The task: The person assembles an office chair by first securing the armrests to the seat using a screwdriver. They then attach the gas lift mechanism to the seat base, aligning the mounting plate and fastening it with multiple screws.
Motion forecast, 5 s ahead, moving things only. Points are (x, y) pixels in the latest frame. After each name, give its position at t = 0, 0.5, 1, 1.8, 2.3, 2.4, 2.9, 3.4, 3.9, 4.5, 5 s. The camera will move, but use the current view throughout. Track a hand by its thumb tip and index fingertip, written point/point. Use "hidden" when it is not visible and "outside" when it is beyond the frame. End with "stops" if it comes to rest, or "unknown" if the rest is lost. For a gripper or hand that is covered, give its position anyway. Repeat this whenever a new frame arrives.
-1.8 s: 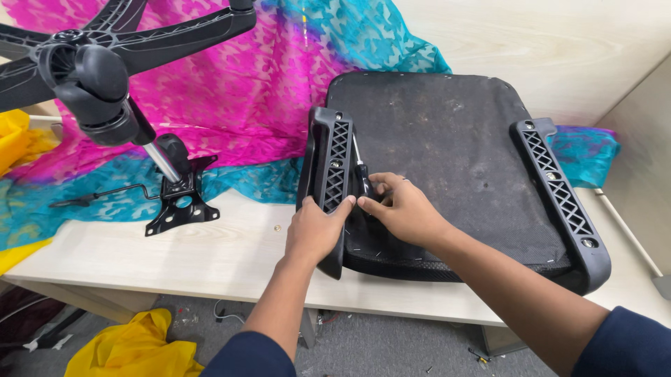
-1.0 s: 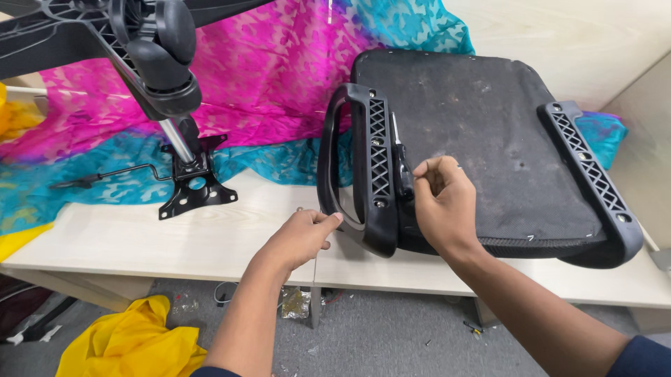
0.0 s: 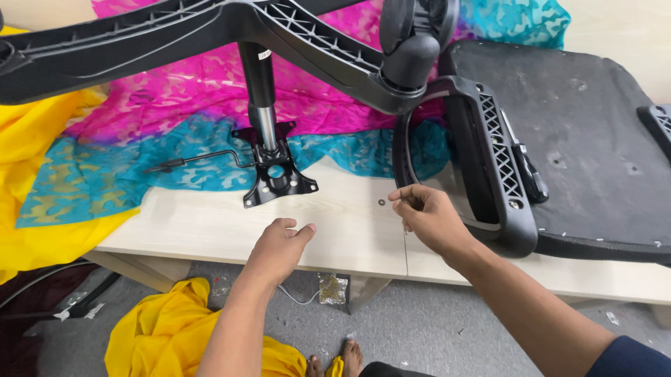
black wheeled chair base with gas lift and mounting plate: (262, 107) (262, 107) (262, 107) (275, 95) (277, 95) (276, 94) (275, 96) (267, 88) (266, 93) (279, 107) (314, 93)
left hand: (312, 227)/(291, 224) (292, 204)/(272, 200) (274, 150)/(265, 144) (295, 82)/(275, 67) (297, 86)/(289, 88) (297, 85)/(288, 90) (292, 86)/(286, 92) (286, 82)/(282, 86) (289, 90)/(286, 96) (308, 102)/(301, 109) (351, 89)/(344, 97)
right hand: (394, 205)/(390, 200) (358, 182)/(355, 184) (330, 185)/(326, 185) (318, 186)/(325, 174) (311, 182)/(316, 178) (312, 178)/(315, 178) (320, 187)/(318, 181) (301, 188)/(317, 195) (316, 192)/(320, 206) (332, 217)/(338, 232) (367, 228)/(372, 243)

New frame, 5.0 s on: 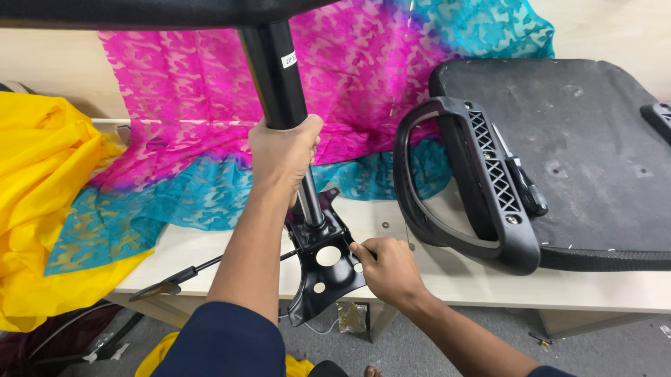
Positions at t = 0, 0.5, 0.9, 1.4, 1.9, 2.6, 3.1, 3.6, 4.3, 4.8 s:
black wheeled chair base with gas lift and mounting plate: (286, 126) (301, 124) (313, 117) (398, 90) (567, 30) outside outside outside outside outside
left hand: (318, 119)/(312, 126) (339, 124)/(332, 130) (355, 118)/(346, 127) (460, 86)/(443, 107) (660, 24)/(622, 55) outside outside outside outside outside
right hand: (354, 246)/(362, 261) (366, 271)/(373, 286) (374, 287)/(379, 310) (438, 287)/(438, 304) (560, 258)/(554, 277) (654, 226)/(640, 245) (655, 174)/(647, 204) (659, 154)/(647, 176) (654, 144)/(644, 161) (640, 147)/(637, 147)

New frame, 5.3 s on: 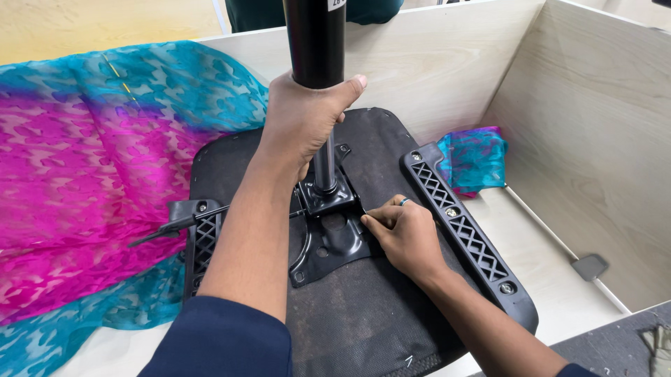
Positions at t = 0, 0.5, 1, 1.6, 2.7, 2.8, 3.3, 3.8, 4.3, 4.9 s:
black wheeled chair base with gas lift and mounting plate: (319, 87) (321, 113) (322, 111) (321, 114) (322, 115) (323, 115) (321, 112) (319, 112) (322, 111) (326, 130)
left hand: (366, 80)/(346, 97) (327, 137)/(301, 115) (288, 258)/(278, 245) (288, 265)/(289, 256) (278, 260)/(282, 258) (278, 261)/(281, 261) (281, 260)/(283, 256) (279, 263)/(282, 259) (285, 263)/(284, 257) (285, 255)/(283, 253)
right hand: (366, 219)/(369, 212) (381, 228)/(370, 216) (401, 234)/(388, 223) (392, 237)/(386, 226) (390, 239)/(384, 228) (389, 237)/(383, 228) (390, 235)/(386, 226) (389, 235)/(384, 225) (390, 235)/(386, 225) (395, 242)/(391, 233)

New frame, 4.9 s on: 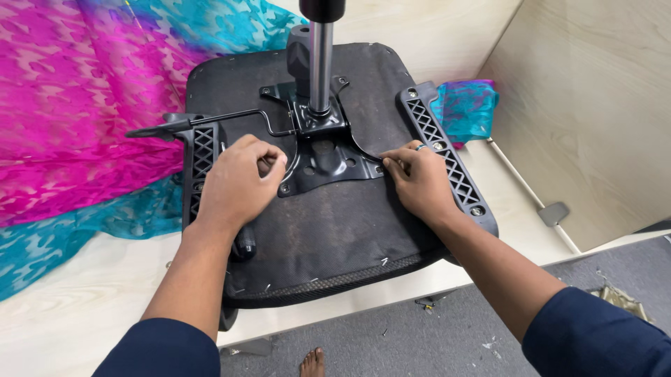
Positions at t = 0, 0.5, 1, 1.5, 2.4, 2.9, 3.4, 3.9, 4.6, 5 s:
small silver screw: hidden hidden hidden hidden (481, 191) (481, 191) (479, 187) (473, 185) (465, 181) (473, 162)
small silver screw: hidden hidden hidden (449, 175) (449, 175) (449, 175) hidden hidden hidden (465, 163)
left hand: (283, 159)/(281, 160) (404, 208)/(398, 209) (463, 218)/(459, 209) (483, 193)/(481, 186) (519, 187)/(510, 182) (463, 190)/(454, 183) (454, 186)/(443, 176) (454, 187)/(439, 181) (452, 189)/(446, 190) (465, 167)/(458, 167)
right hand: (386, 163)/(382, 155) (470, 202)/(455, 195) (516, 209)/(504, 203) (515, 200)/(502, 196) (510, 178)/(499, 176) (486, 197)/(470, 185) (478, 196)/(468, 189) (472, 177)/(462, 169) (466, 186)/(461, 186) (474, 166)/(467, 167)

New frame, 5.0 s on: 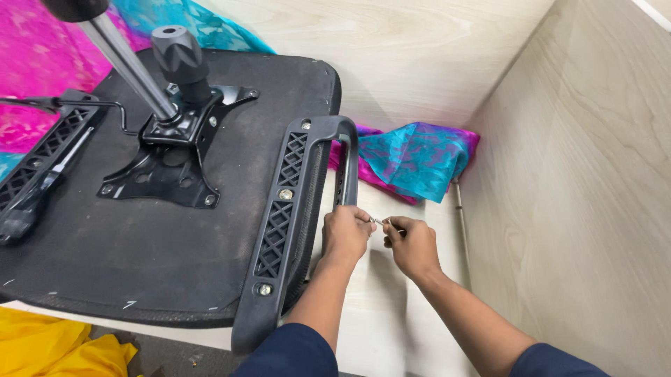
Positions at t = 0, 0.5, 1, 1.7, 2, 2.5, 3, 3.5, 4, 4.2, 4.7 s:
small silver screw: (383, 222) (364, 178) (269, 192) (253, 198) (255, 197) (251, 196) (222, 206) (181, 236) (189, 235) (180, 222) (178, 210)
small silver screw: (372, 220) (362, 190) (255, 189) (255, 197) (257, 195) (244, 200) (206, 212) hidden hidden hidden (123, 186)
left hand: (375, 225)/(368, 222) (365, 194)/(361, 192) (259, 192)/(259, 192) (260, 195)/(257, 198) (259, 190)/(253, 192) (238, 178)/(239, 190) (203, 215)/(212, 218) (173, 236)/(169, 228) (185, 250)/(172, 236) (176, 239)/(170, 222) (179, 225)/(184, 205)
right hand: (387, 226)/(387, 225) (372, 182)/(364, 179) (278, 193)/(284, 191) (259, 198)/(269, 202) (259, 197)/(266, 200) (259, 199)/(262, 195) (243, 209)/(255, 186) (195, 236)/(211, 213) (195, 230)/(207, 219) (188, 229)/(200, 208) (194, 195)/(204, 193)

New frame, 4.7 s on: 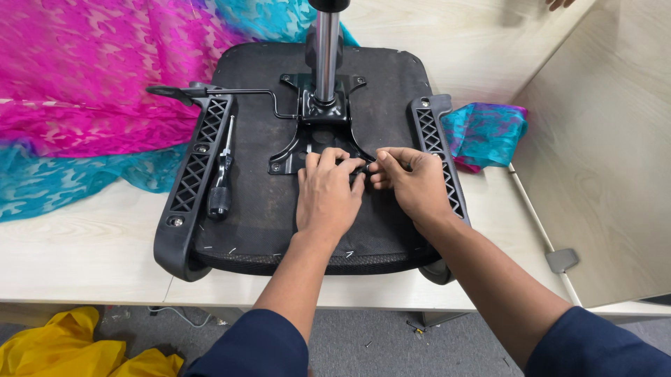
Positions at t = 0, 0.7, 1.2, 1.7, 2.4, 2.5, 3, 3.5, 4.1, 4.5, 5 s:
right hand: (381, 152)/(374, 154) (378, 156)/(371, 159) (375, 160)/(370, 159) (370, 162)/(372, 153) (373, 163)/(374, 156) (372, 162)/(375, 160) (366, 164)/(376, 167) (370, 164)/(377, 167) (375, 160)/(381, 151) (372, 162)/(377, 159) (375, 164)/(384, 154)

